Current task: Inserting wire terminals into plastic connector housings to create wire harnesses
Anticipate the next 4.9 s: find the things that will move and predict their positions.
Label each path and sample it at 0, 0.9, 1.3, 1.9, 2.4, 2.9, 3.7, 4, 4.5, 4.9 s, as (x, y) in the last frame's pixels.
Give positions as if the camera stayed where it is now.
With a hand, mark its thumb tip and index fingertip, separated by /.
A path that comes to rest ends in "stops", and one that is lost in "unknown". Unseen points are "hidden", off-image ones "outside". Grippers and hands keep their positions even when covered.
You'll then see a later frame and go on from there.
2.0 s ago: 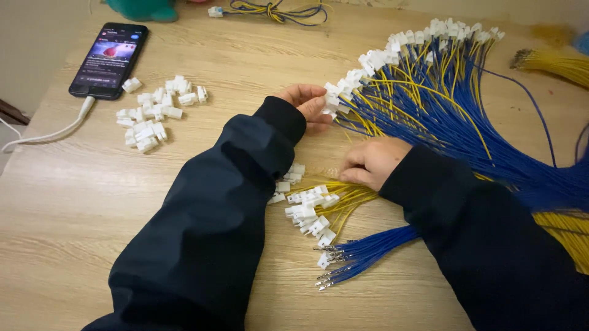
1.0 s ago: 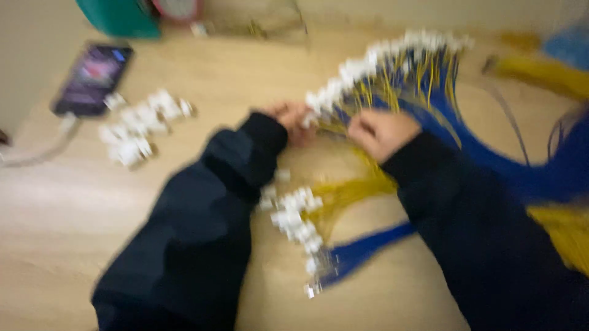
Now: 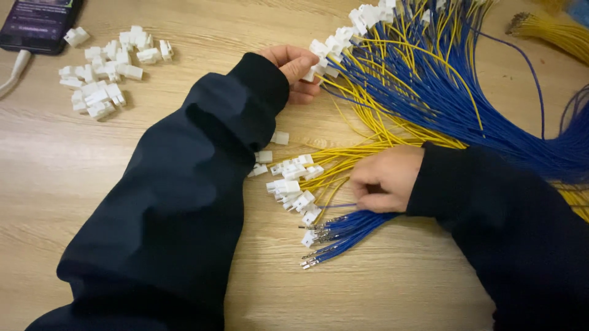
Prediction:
blue wire with metal terminal: (342, 205) (339, 83) (336, 81) (335, 81) (333, 81) (332, 81) (332, 81) (332, 80) (330, 78) (331, 83)
left hand: (310, 59)/(314, 59) (304, 69)/(311, 64) (303, 67)/(312, 63) (305, 69)/(313, 64) (307, 70)/(314, 64) (304, 70)/(311, 66) (308, 71)/(316, 67) (307, 71)/(314, 67) (308, 69)/(315, 63) (311, 73)/(318, 67)
right hand: (359, 202)/(366, 201) (351, 86)/(353, 82) (347, 82)/(348, 85) (344, 79)/(344, 88) (343, 81)/(346, 91) (340, 79)/(344, 88) (340, 77)/(343, 86) (338, 78)/(342, 87) (338, 76)/(343, 84) (333, 77)/(342, 84)

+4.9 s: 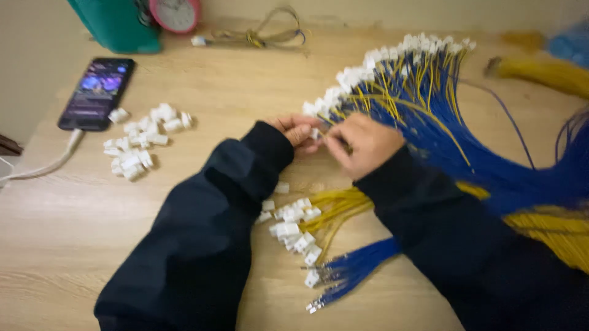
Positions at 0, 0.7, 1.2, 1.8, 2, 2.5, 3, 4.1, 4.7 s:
white connector with yellow wire: (315, 133) (324, 119) hidden hidden hidden hidden hidden hidden hidden
white connector with yellow wire: hidden (304, 201) (308, 198) (312, 130) stops
blue wire with metal terminal: hidden hidden hidden hidden hidden hidden (351, 253) (335, 135) (333, 132)
left hand: (310, 127)/(316, 121) (307, 119)/(312, 109) (312, 127)/(320, 122) (305, 129)/(316, 121) (305, 127)/(313, 118) (307, 121)/(314, 113) (306, 121)/(314, 113) (306, 126)/(312, 118) (307, 126)/(312, 118)
right hand: (325, 133)/(333, 139) (353, 178)/(355, 176) (362, 163)/(357, 160) (363, 133)/(363, 131) (361, 134)/(362, 134) (357, 242)/(359, 236) (362, 249)/(369, 243) (344, 135)/(343, 134) (343, 131)/(344, 134)

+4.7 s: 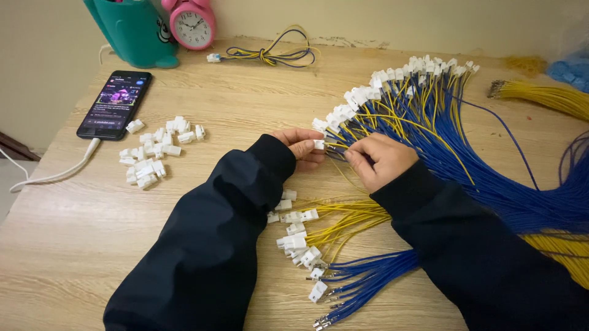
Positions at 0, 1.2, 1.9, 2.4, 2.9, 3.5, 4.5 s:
white connector with yellow wire: hidden hidden hidden hidden hidden (289, 195) (318, 136)
left hand: (314, 144)/(320, 137) (314, 149)/(321, 141) (315, 148)/(322, 140) (317, 149)/(323, 141) (322, 151)/(327, 141) (316, 141)/(319, 127) (308, 130)/(316, 128)
right hand: (350, 151)/(350, 154) (349, 153)/(353, 159) (350, 151)/(355, 158) (346, 152)/(352, 157) (342, 151)/(347, 152) (330, 200)/(337, 196) (361, 157)/(363, 155)

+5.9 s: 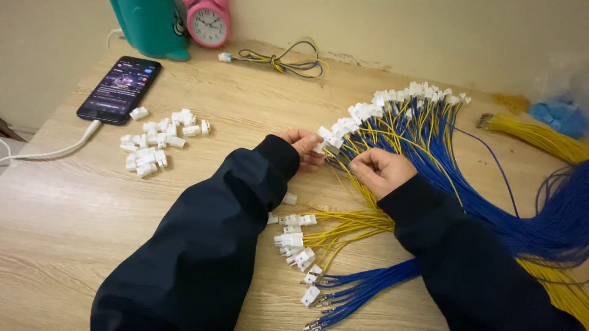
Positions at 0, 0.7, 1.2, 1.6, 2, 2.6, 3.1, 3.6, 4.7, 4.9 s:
left hand: (317, 138)/(320, 140) (317, 137)/(320, 141) (318, 137)/(320, 141) (317, 138)/(322, 144) (318, 140)/(323, 145) (326, 146)/(324, 149) (321, 145)/(319, 138) (318, 143)/(319, 135) stops
right hand: (353, 166)/(354, 164) (352, 164)/(351, 166) (347, 170)/(346, 171) (352, 165)/(350, 166) (351, 165)/(349, 168) (341, 163)/(345, 168) (333, 201)/(336, 196) (330, 213)/(336, 208) (361, 172)/(363, 165) (349, 211)/(351, 212)

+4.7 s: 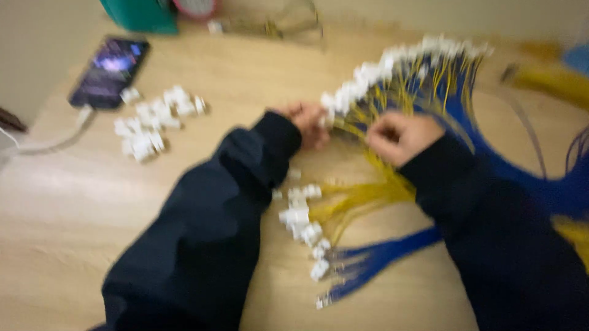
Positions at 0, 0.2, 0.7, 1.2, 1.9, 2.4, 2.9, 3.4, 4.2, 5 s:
blue wire with metal terminal: hidden hidden (349, 254) (346, 241) (344, 135) (347, 132) (348, 132) (348, 133) (344, 136) (342, 135)
left hand: (320, 108)/(321, 113) (319, 110)/(324, 107) (322, 111)/(327, 107) (323, 111)/(326, 107) (317, 117)/(325, 111) (316, 115)/(326, 110) (318, 118)/(327, 113) (319, 118)/(328, 114) (325, 125)/(332, 119) (327, 125)/(332, 119)
right hand: (370, 142)/(372, 135) (357, 186)/(360, 187) (362, 254)/(367, 248) (351, 249)/(358, 241) (355, 137)/(355, 139) (359, 135)/(359, 137) (360, 135)/(361, 139) (362, 138)/(361, 141) (354, 136)/(355, 138) (351, 137)/(351, 134)

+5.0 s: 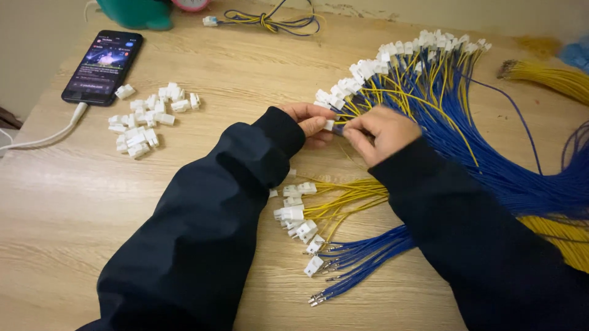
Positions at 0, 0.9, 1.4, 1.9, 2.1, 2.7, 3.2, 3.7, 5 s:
white connector with yellow wire: hidden (310, 182) (313, 176) (306, 118) (313, 105) (323, 115) (327, 122) stops
white connector with yellow wire: hidden (294, 186) (294, 178) (303, 114) (306, 170) stops
blue wire with metal terminal: hidden hidden hidden hidden hidden hidden (356, 247) (345, 143) (342, 128)
left hand: (324, 121)/(329, 115) (319, 105)/(322, 99) (321, 114)/(322, 103) (305, 93)/(323, 98) (289, 82)/(327, 101) (317, 108)/(323, 105) (322, 115)/(335, 112) (325, 114)/(329, 107) (321, 110)/(327, 105)
right hand: (347, 132)/(347, 129) (342, 175)/(345, 168) (345, 158)/(343, 159) (368, 125)/(366, 129) (368, 121)/(369, 124) (375, 218)/(379, 217) (365, 247)/(369, 243) (360, 148)/(355, 145) (350, 127)/(350, 128)

